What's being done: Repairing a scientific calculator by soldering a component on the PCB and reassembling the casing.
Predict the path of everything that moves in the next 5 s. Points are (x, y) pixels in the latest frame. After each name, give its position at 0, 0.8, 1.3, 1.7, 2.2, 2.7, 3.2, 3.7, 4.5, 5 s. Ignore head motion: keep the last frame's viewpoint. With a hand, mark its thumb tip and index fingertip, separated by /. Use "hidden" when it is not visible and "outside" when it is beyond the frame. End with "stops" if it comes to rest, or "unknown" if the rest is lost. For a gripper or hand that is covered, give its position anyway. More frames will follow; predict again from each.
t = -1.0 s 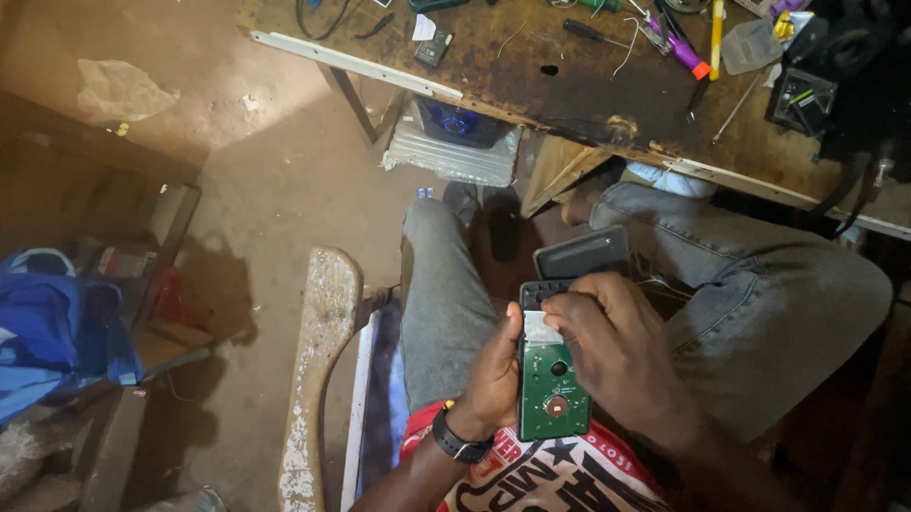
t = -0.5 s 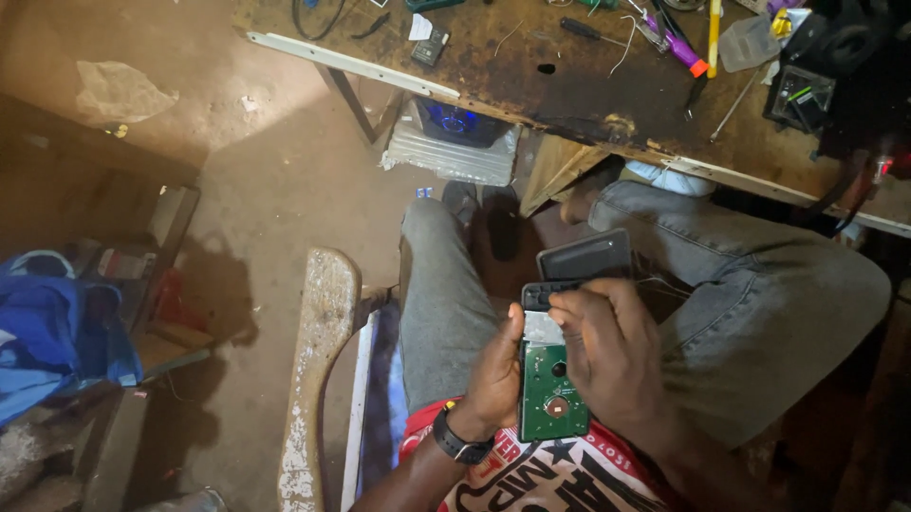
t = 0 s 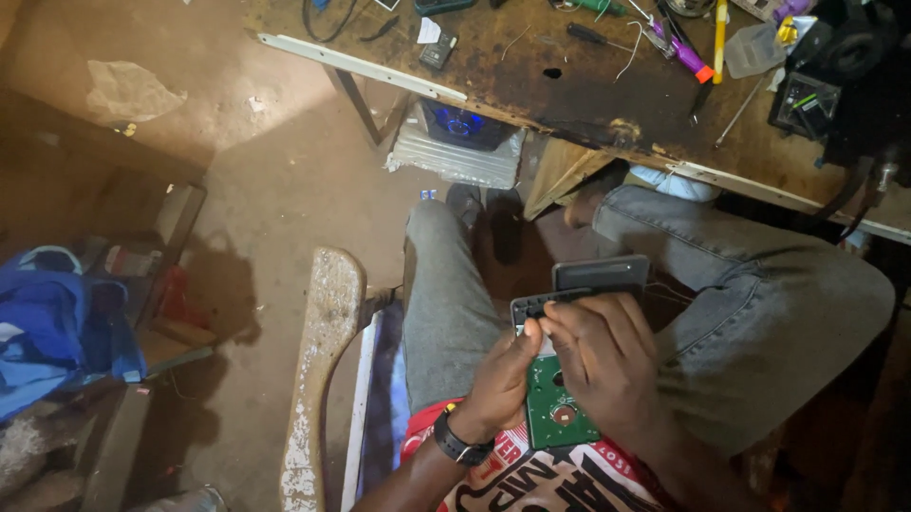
calculator body with green circuit board: (555, 370) (566, 396) (568, 396) (560, 390) (555, 383) (554, 380) (549, 367) (552, 368) (551, 382) (552, 372)
dark gray calculator back cover: (601, 284) (613, 316) (616, 323) (602, 316) (595, 307) (601, 310) (600, 306) (598, 305) (610, 333) (641, 322)
left hand: (532, 320)/(569, 333) (541, 334)/(582, 335) (542, 335)/(582, 336) (535, 334)/(578, 337) (500, 329)/(570, 321) (492, 336)/(565, 329) (469, 314)/(580, 315) (470, 316)/(589, 322) (468, 312)/(587, 333) (467, 312)/(585, 317)
right hand: (550, 320)/(551, 311) (590, 380)/(576, 362) (606, 374)/(602, 363) (595, 371)/(596, 353) (592, 363)/(596, 341) (593, 361)/(598, 344) (613, 344)/(607, 325) (623, 341)/(621, 323) (666, 364)/(597, 338) (699, 373)/(615, 309)

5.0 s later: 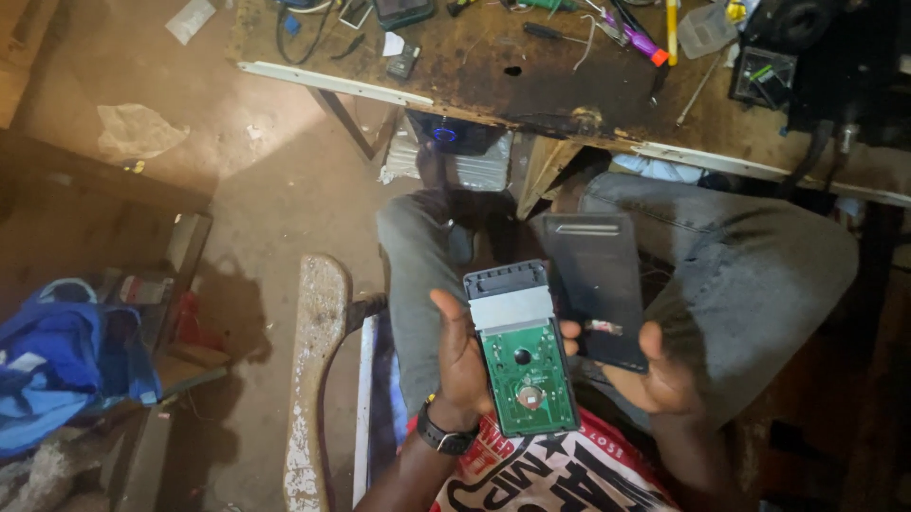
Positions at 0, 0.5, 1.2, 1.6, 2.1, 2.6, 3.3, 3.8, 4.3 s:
calculator body with green circuit board: (522, 350) (503, 272) (493, 239) (505, 245) (504, 247) (496, 250) (494, 246) (484, 276) (490, 255)
dark gray calculator back cover: (595, 292) (543, 255) (504, 235) (510, 241) (507, 244) (496, 248) (495, 243) (485, 274) (491, 253)
left hand: (438, 300)/(551, 295) (435, 256)/(510, 218) (436, 228)/(511, 195) (442, 233)/(524, 198) (501, 235)/(525, 194) (480, 236)/(516, 196) (484, 231)/(506, 212) (469, 271)/(481, 252) (478, 251)/(506, 214)
right hand: (647, 332)/(574, 283) (532, 317)/(566, 247) (496, 294)/(528, 227) (500, 300)/(527, 232) (507, 312)/(528, 247) (555, 276)/(529, 284) (536, 296)/(526, 271) (517, 323)/(512, 300) (540, 309)/(520, 311)

